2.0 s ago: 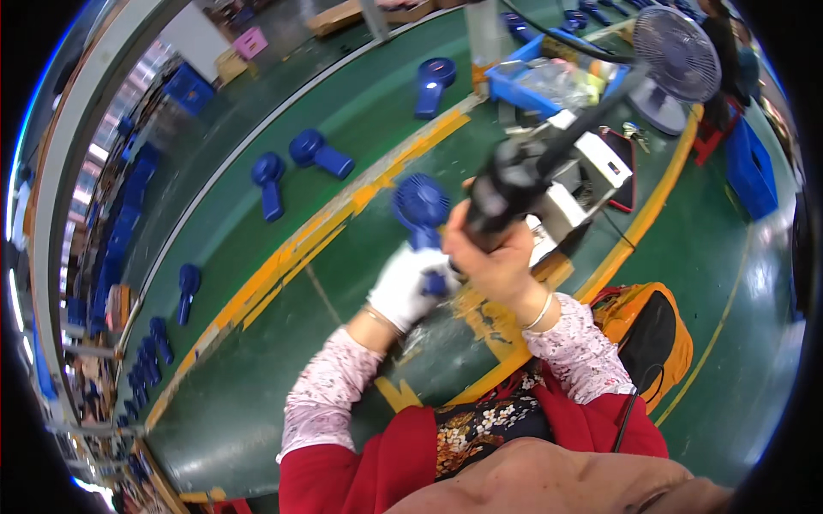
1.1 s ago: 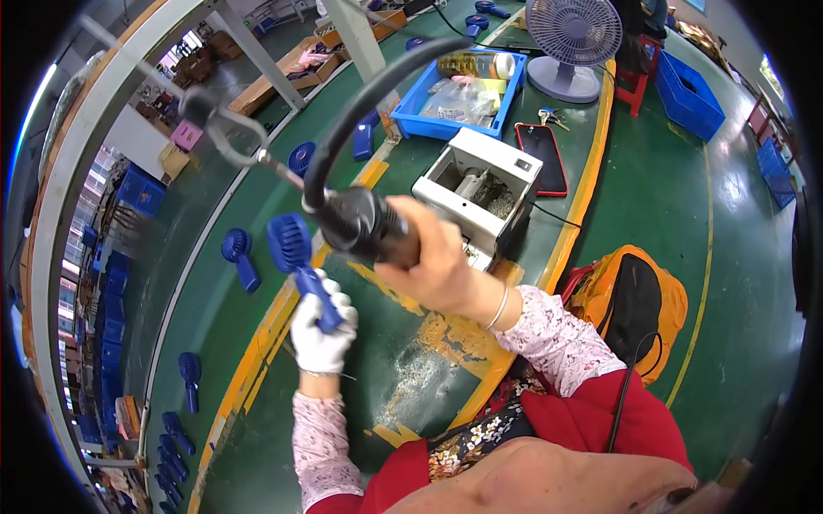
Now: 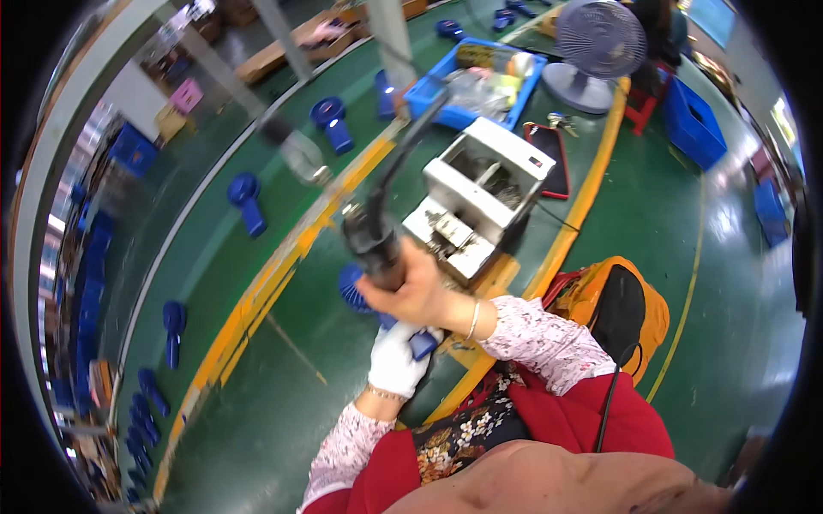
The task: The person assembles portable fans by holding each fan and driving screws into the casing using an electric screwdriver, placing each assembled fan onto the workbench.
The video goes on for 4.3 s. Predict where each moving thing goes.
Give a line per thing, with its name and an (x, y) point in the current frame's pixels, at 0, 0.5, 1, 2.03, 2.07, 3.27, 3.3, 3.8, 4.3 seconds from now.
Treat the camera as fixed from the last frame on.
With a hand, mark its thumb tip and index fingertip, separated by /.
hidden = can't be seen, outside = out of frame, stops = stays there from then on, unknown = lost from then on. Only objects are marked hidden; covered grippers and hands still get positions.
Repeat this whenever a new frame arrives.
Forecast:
black electric screwdriver: (374, 244) (381, 211) (429, 189) (398, 239) (404, 235) (380, 247) (376, 245) (401, 162) (429, 190)
blue handheld fan: (377, 308) (412, 294) (381, 299) (374, 308) (374, 305) (330, 103) stops
blue handheld fan: (247, 200) (247, 200) (247, 200) (247, 200) (247, 200) (285, 203) (283, 215) (358, 294) (363, 293)
left hand: (417, 318)/(413, 305) (412, 312)/(418, 305) (430, 319)/(431, 309) (453, 338)/(451, 332) (445, 332)/(444, 327) (296, 246)/(302, 225) (298, 257)/(304, 235) (404, 309)/(403, 297) (421, 311)/(417, 305)
right hand: (359, 285)/(369, 235) (383, 242)/(396, 185) (386, 239)/(403, 204) (366, 291)/(372, 258) (372, 285)/(377, 246) (376, 287)/(377, 256) (373, 287)/(374, 258) (392, 199)/(415, 151) (387, 238)/(401, 194)

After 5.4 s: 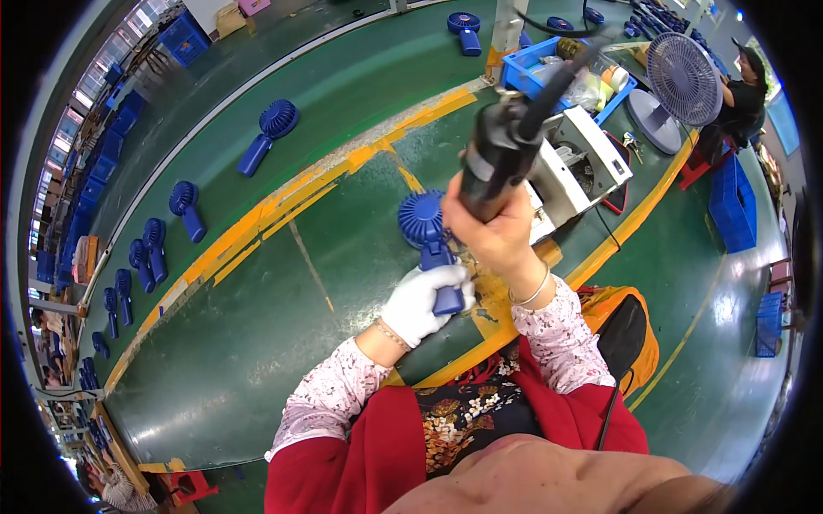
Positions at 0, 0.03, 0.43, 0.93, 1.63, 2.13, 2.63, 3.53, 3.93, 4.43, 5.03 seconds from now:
black electric screwdriver: (496, 161) (511, 155) (536, 143) (501, 192) (511, 174) (443, 192) (485, 159) (519, 166) (477, 172) (568, 135) (518, 172)
blue handheld fan: (431, 240) (430, 238) (431, 236) (422, 249) (396, 211) (420, 65) stops
blue handheld fan: (269, 132) (269, 132) (269, 132) (269, 132) (269, 132) (327, 94) (374, 138) (437, 233) (433, 244) (445, 231) (438, 239)
left hand: (462, 271)/(463, 266) (457, 264)/(460, 261) (467, 271)/(469, 263) (475, 276)/(476, 264) (440, 234)/(440, 229) (321, 125)/(305, 103) (351, 184)/(364, 164) (467, 271)/(464, 263) (467, 276)/(464, 268) (459, 272)/(467, 257) (475, 279)/(475, 269)
right hand: (451, 207)/(464, 171) (463, 190)/(479, 159) (478, 169)/(507, 142) (443, 217)/(467, 177) (466, 208)/(484, 176) (419, 236)/(439, 190) (460, 187)/(506, 140) (455, 199)/(483, 162) (435, 221)/(444, 173) (509, 151)/(533, 141) (453, 202)/(481, 160)

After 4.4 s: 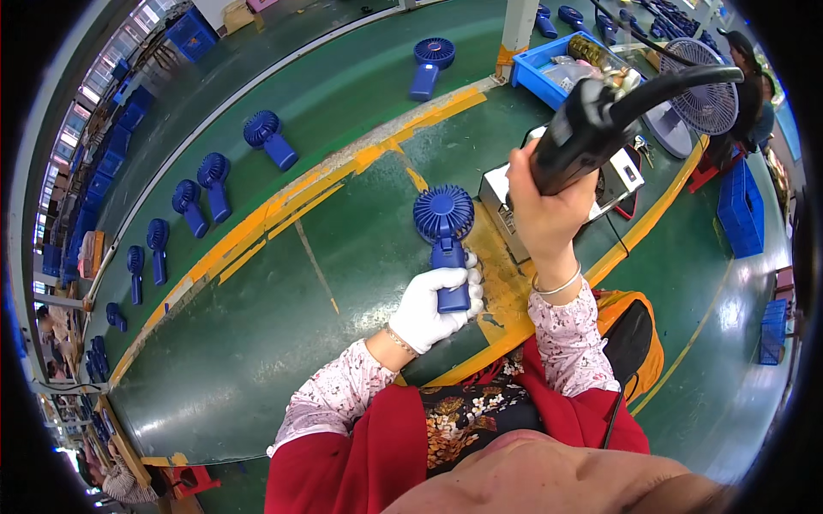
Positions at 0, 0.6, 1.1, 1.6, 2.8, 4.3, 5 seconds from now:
black electric screwdriver: (575, 139) (522, 177) (496, 191) (510, 198) (488, 181) (539, 178) (549, 167)
blue handheld fan: (446, 238) (444, 242) (444, 243) (432, 216) (462, 35) stops
blue handheld fan: (269, 136) (269, 136) (269, 136) (269, 136) (332, 104) (447, 250) (443, 245)
left hand: (462, 276)/(470, 260) (477, 283)/(478, 272) (477, 284)/(474, 273) (432, 254)/(436, 247) (332, 130)/(327, 118) (476, 273)/(473, 268) (476, 272)/(476, 270)
right hand: (514, 154)/(539, 145) (456, 206)/(485, 163) (439, 226)/(458, 175) (440, 209)/(470, 154) (440, 223)/(460, 183) (479, 197)/(511, 165) (477, 195)/(516, 150)

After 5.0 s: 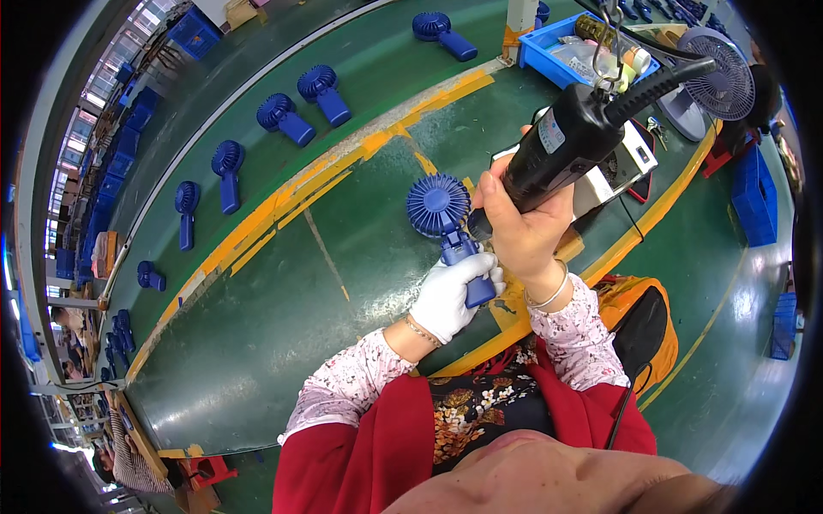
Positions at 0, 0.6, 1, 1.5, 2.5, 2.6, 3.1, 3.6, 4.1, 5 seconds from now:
black electric screwdriver: (559, 148) (510, 160) (568, 103) (535, 157) (419, 205) (413, 201) (413, 184) (436, 170) (521, 84) (491, 161)
blue handheld fan: (449, 230) (452, 238) (451, 229) (453, 233) (487, 28) stops
blue handheld fan: (323, 93) (323, 93) (323, 93) (323, 93) (323, 93) (323, 93) (398, 88) (337, 208) (445, 178) (440, 229)
blue handheld fan: (283, 117) (283, 117) (283, 117) (283, 117) (283, 117) (283, 117) (350, 95) (268, 244) (261, 251) (261, 251)
left hand: (488, 257)/(488, 255) (487, 266)/(488, 262) (477, 254)/(482, 244) (494, 264)/(494, 262) (427, 58)/(394, 44) (417, 60)/(378, 50) (338, 142)/(329, 137) (313, 256)/(289, 228) (383, 241)/(396, 211) (488, 270)/(490, 259)
right hand: (486, 178)/(524, 130) (458, 210)/(471, 158) (510, 135)/(559, 98) (464, 193)/(496, 145) (422, 252)/(432, 176) (420, 246)/(427, 174) (420, 228)/(432, 164) (427, 218)/(450, 152) (493, 127)/(544, 81) (449, 200)/(466, 162)

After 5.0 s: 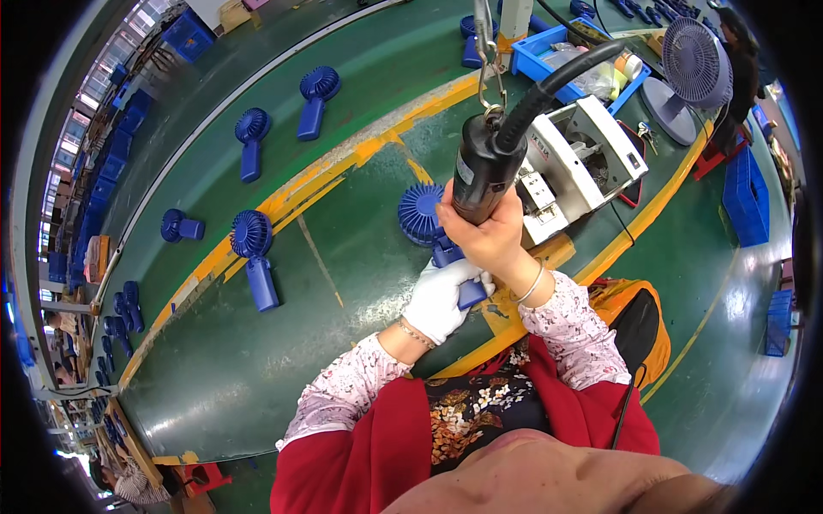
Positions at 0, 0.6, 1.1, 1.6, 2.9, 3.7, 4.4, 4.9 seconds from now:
black electric screwdriver: (486, 170) (556, 113) (494, 161) (465, 176) (435, 173) (470, 148) (551, 112) (548, 161)
blue handheld fan: (436, 238) (448, 235) (449, 235) (481, 284) (477, 16) stops
blue handheld fan: (315, 98) (315, 98) (315, 98) (315, 98) (352, 140) (335, 206) (440, 228) (433, 232)
blue handheld fan: (251, 139) (251, 139) (251, 139) (251, 139) (309, 145) (276, 221) stops
left hand: (481, 276)/(483, 265) (475, 260)/(482, 251) (491, 272)/(491, 259) (460, 274)/(467, 270) (330, 182)/(305, 185) (337, 243)/(307, 210) (472, 262)/(468, 246) (482, 262)/(475, 255)
right hand: (444, 208)/(461, 170) (500, 145)/(541, 114) (446, 200)/(467, 169) (428, 216)/(448, 172) (426, 226)/(444, 158) (447, 200)/(461, 144) (499, 136)/(520, 108) (487, 182)/(504, 135)

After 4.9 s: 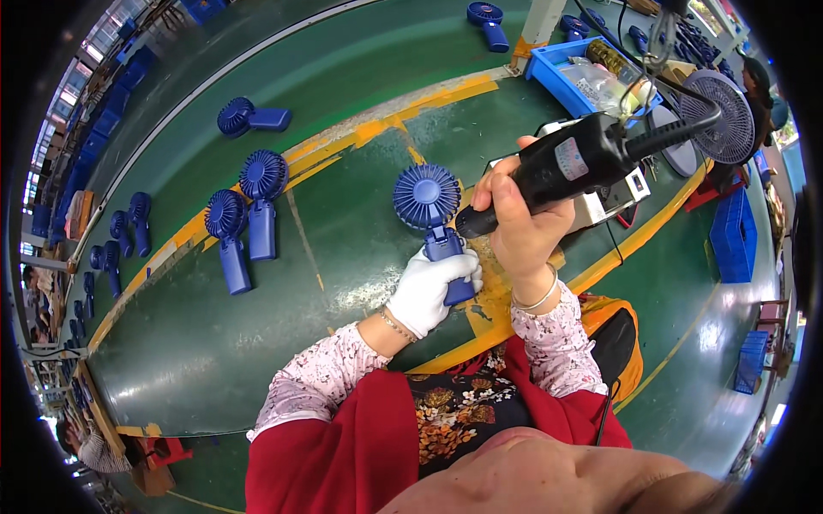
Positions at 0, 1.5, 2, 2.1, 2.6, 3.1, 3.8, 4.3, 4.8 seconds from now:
black electric screwdriver: (559, 167) (511, 166) (548, 163) (536, 156) (432, 165) (496, 136) (556, 155) (527, 172) (492, 174)
blue handheld fan: (436, 222) (442, 231) (437, 202) (433, 126) (464, 28) stops
blue handheld fan: (249, 117) (249, 117) (249, 117) (249, 117) (294, 81) (346, 144) (454, 209) (444, 219) (458, 226)
left hand: (471, 260)/(465, 252) (476, 266)/(475, 258) (449, 231)/(454, 224) (432, 158)/(429, 143) (313, 99)/(299, 93) (345, 177)/(361, 152) (469, 256)/(465, 246) (470, 263)/(466, 251) (466, 269)/(468, 260)
right hand: (494, 179)/(518, 135) (454, 191)/(478, 148) (502, 196)/(503, 132) (526, 193)/(491, 142) (454, 201)/(426, 171) (488, 178)/(520, 118) (579, 196)/(525, 126) (541, 218)/(494, 143) (533, 208)/(452, 164)

